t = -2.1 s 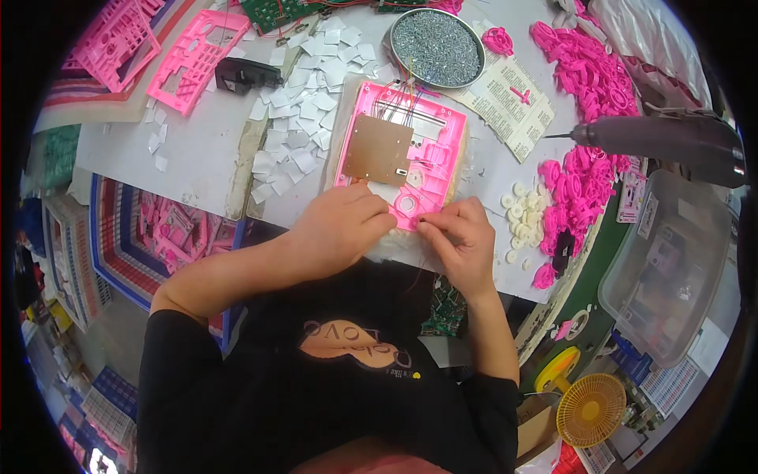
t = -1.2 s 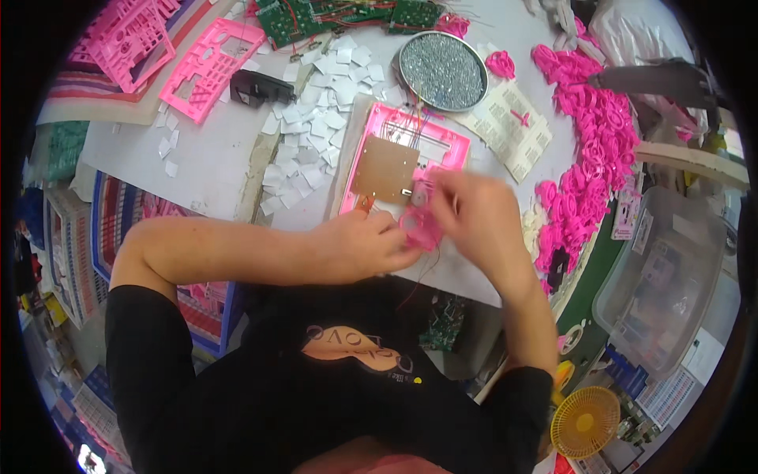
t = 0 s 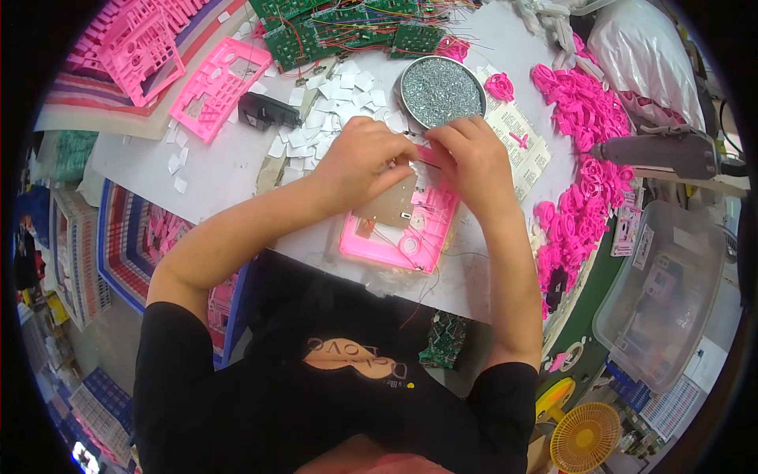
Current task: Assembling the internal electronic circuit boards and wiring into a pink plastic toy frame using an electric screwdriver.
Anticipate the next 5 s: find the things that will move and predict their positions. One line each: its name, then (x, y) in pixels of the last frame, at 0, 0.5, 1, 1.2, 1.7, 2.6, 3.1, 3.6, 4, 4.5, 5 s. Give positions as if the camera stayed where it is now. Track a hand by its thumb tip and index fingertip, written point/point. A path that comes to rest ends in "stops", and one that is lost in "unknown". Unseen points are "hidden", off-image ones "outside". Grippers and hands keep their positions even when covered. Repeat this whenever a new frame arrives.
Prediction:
left hand: (405, 174)/(409, 164) (415, 184)/(416, 176) (413, 174)/(416, 167) (411, 171)/(414, 163) (407, 168)/(413, 163) (422, 178)/(419, 172) (414, 154)/(413, 144) (402, 184)/(401, 171) (385, 194)/(391, 185) (383, 197)/(391, 188) (388, 181)/(394, 173)
right hand: (443, 149)/(434, 138) (419, 213)/(420, 207) (431, 207)/(435, 201) (430, 191)/(434, 188) (430, 211)/(426, 198) (424, 211)/(423, 182) (451, 194)/(449, 185) (421, 185)/(424, 175) (536, 159)/(536, 147) (559, 45)/(571, 31) (583, 202)/(595, 179)

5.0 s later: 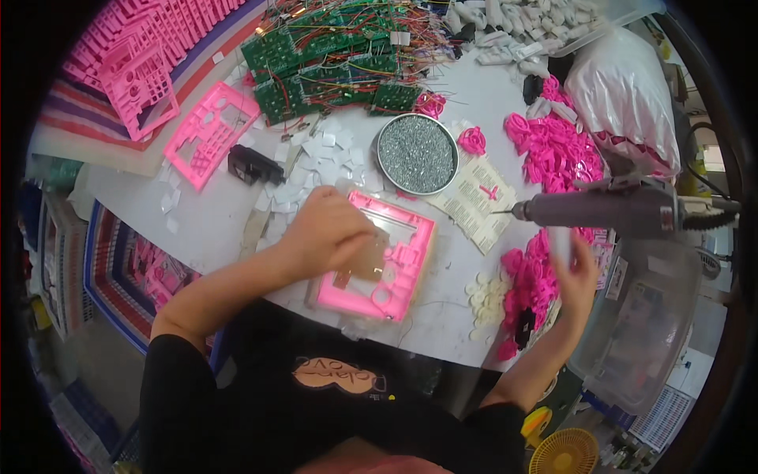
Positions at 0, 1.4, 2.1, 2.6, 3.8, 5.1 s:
electric screwdriver: (602, 212) (602, 212) (602, 212) (602, 212) (602, 212) (595, 198)
white plastic roller module: (560, 246) (369, 260) (367, 263) (369, 265) (362, 266) (380, 257)
left hand: (365, 239)/(371, 232) (357, 241)/(354, 238) (357, 244)/(349, 242) (355, 250)/(353, 244) (362, 248)/(355, 252) (369, 242)/(364, 233)
right hand: (550, 250)/(563, 228) (385, 277)/(378, 246) (384, 279)/(376, 244) (383, 279)/(379, 244) (378, 283)/(372, 255) (575, 201)/(583, 140)

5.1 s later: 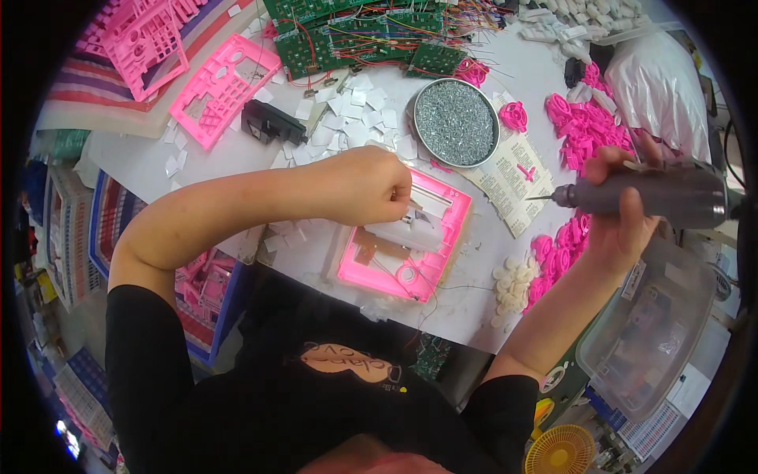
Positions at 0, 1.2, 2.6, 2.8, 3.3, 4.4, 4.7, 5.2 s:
electric screwdriver: (643, 197) (525, 298) hidden (646, 239) (587, 258) (587, 312) (583, 215) (584, 200)
white plastic roller module: (405, 230) (400, 226) (415, 189) (417, 190) (417, 188) (417, 188) (429, 193) (434, 193)
left hand: (398, 214)/(392, 203) (382, 237)/(394, 213) (384, 228)/(405, 186) (385, 222)/(402, 192) (450, 130)/(448, 126) (420, 255)/(419, 246) (417, 206)/(422, 196) (424, 204)/(442, 179)
right hand: (631, 198)/(638, 134) (416, 271)/(443, 241) (441, 211)/(448, 187) (436, 211)/(442, 187) (626, 236)/(600, 150) (542, 324)/(566, 268) (514, 177)/(535, 157) (474, 176)/(491, 141)

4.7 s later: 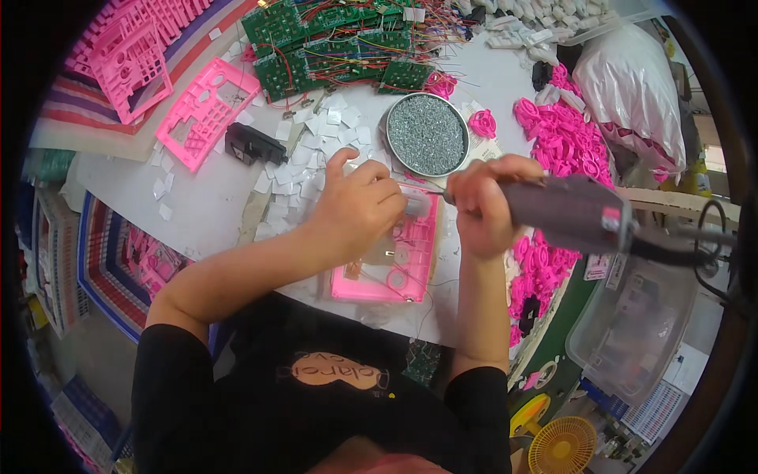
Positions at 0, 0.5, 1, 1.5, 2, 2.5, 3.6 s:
pink toy frame with circuit board: (387, 242) (385, 247) (154, 296) hidden hidden hidden hidden
electric screwdriver: (545, 207) (527, 185) (663, 230) stops
pink round knob: hidden hidden (529, 245) (402, 255) (383, 264) (395, 259) (410, 269)
pink toy frame: (131, 73) (131, 73) (131, 73) (131, 73) (131, 73) (141, 49) (387, 213)
left hand: (394, 216)/(399, 206) (401, 214)/(417, 189) (131, 294)/(130, 258) (373, 296)/(397, 267) (357, 302)/(391, 265) (177, 52)/(127, 59) (359, 284)/(384, 234)
right hand: (482, 181)/(501, 160) (445, 183)/(459, 149) (523, 243)/(529, 224) (420, 243)/(426, 239) (419, 245)/(424, 235) (415, 245)/(418, 234) (502, 317)/(513, 318)

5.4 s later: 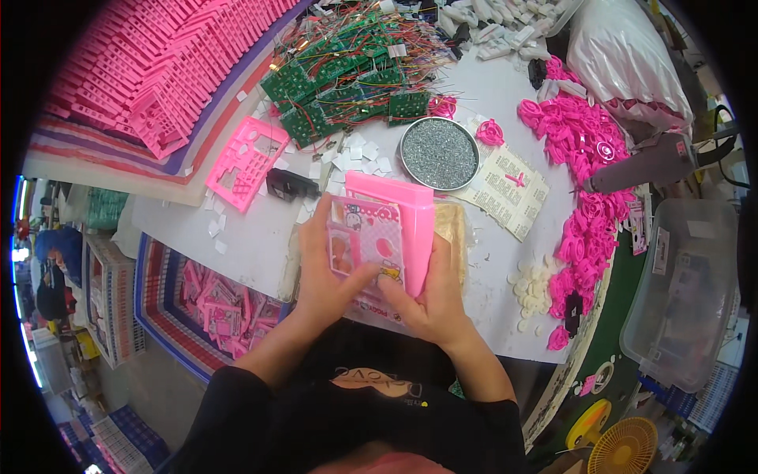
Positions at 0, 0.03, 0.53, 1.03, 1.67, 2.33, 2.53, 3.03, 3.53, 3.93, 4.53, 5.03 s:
pink toy frame: (388, 237) (384, 240) (361, 237) (389, 229) (431, 242) (413, 255) (409, 256) (416, 254) stops
printed cartoon faceplate: (366, 255) (364, 255) (359, 252) (379, 243) hidden hidden hidden hidden hidden hidden hidden hidden
small white gear: hidden hidden hidden hidden hidden hidden hidden (504, 274) (431, 266) hidden hidden hidden
left hand: (375, 268)/(322, 200) (376, 268)/(321, 201) (307, 204)/(321, 200) (320, 233)/(339, 244) (365, 259)/(371, 238) (384, 318)/(407, 287) (377, 318)/(406, 290) (413, 292)/(419, 276) (410, 285)/(413, 267) (405, 289)/(412, 266) (395, 273)/(401, 256) (404, 109)/(390, 103)
right hand: (386, 282)/(413, 226) (385, 283)/(410, 227) (403, 303)/(401, 252) (411, 294)/(410, 259) (457, 235)/(456, 214) (440, 274)/(443, 233) (510, 262)/(524, 242) (481, 269)/(485, 254) (439, 268)/(443, 260) stops

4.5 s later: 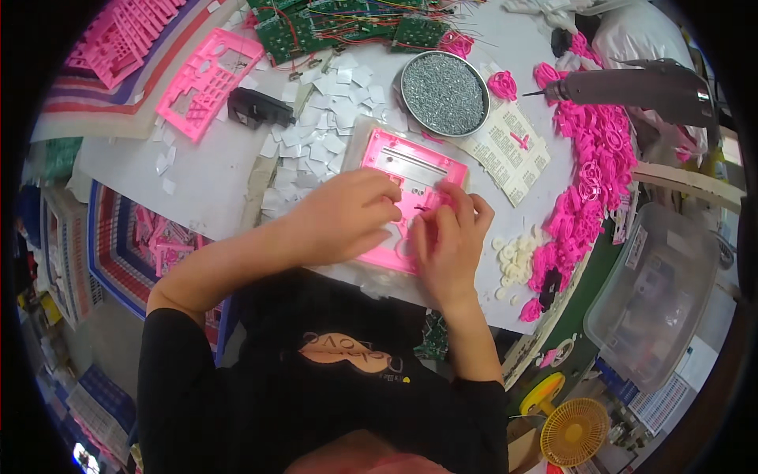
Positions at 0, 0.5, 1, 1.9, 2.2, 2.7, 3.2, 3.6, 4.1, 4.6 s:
circuit board with wires: (419, 33) (421, 32) (472, 95) (344, 165) (350, 170) (371, 210) (328, 307) (244, 257) (223, 236) (214, 247)
empty pink toy frame: (208, 83) (208, 83) (208, 83) (208, 83) (208, 83) (208, 83) (208, 83) (208, 83) (184, 53) (167, 66)
pink button keypad: hidden hidden hidden hidden hidden hidden hidden hidden (190, 116) (232, 118)
left hand: (377, 225)/(389, 206) (415, 37)/(399, 28) (432, 110)/(441, 97) (332, 172)/(359, 161) (336, 176)/(376, 173) (361, 217)/(391, 200) (310, 312)/(322, 299) (250, 275)/(261, 249) (230, 255)/(245, 238) (226, 260)/(239, 242)
right hand: (424, 221)/(432, 216) (424, 223)/(432, 216) (500, 183)/(478, 162) (435, 209)/(421, 198) (407, 205)/(395, 199) (464, 296)/(456, 277) (436, 230)/(432, 215) (243, 116)/(243, 109) (197, 112)/(177, 82) (236, 123)/(230, 100)

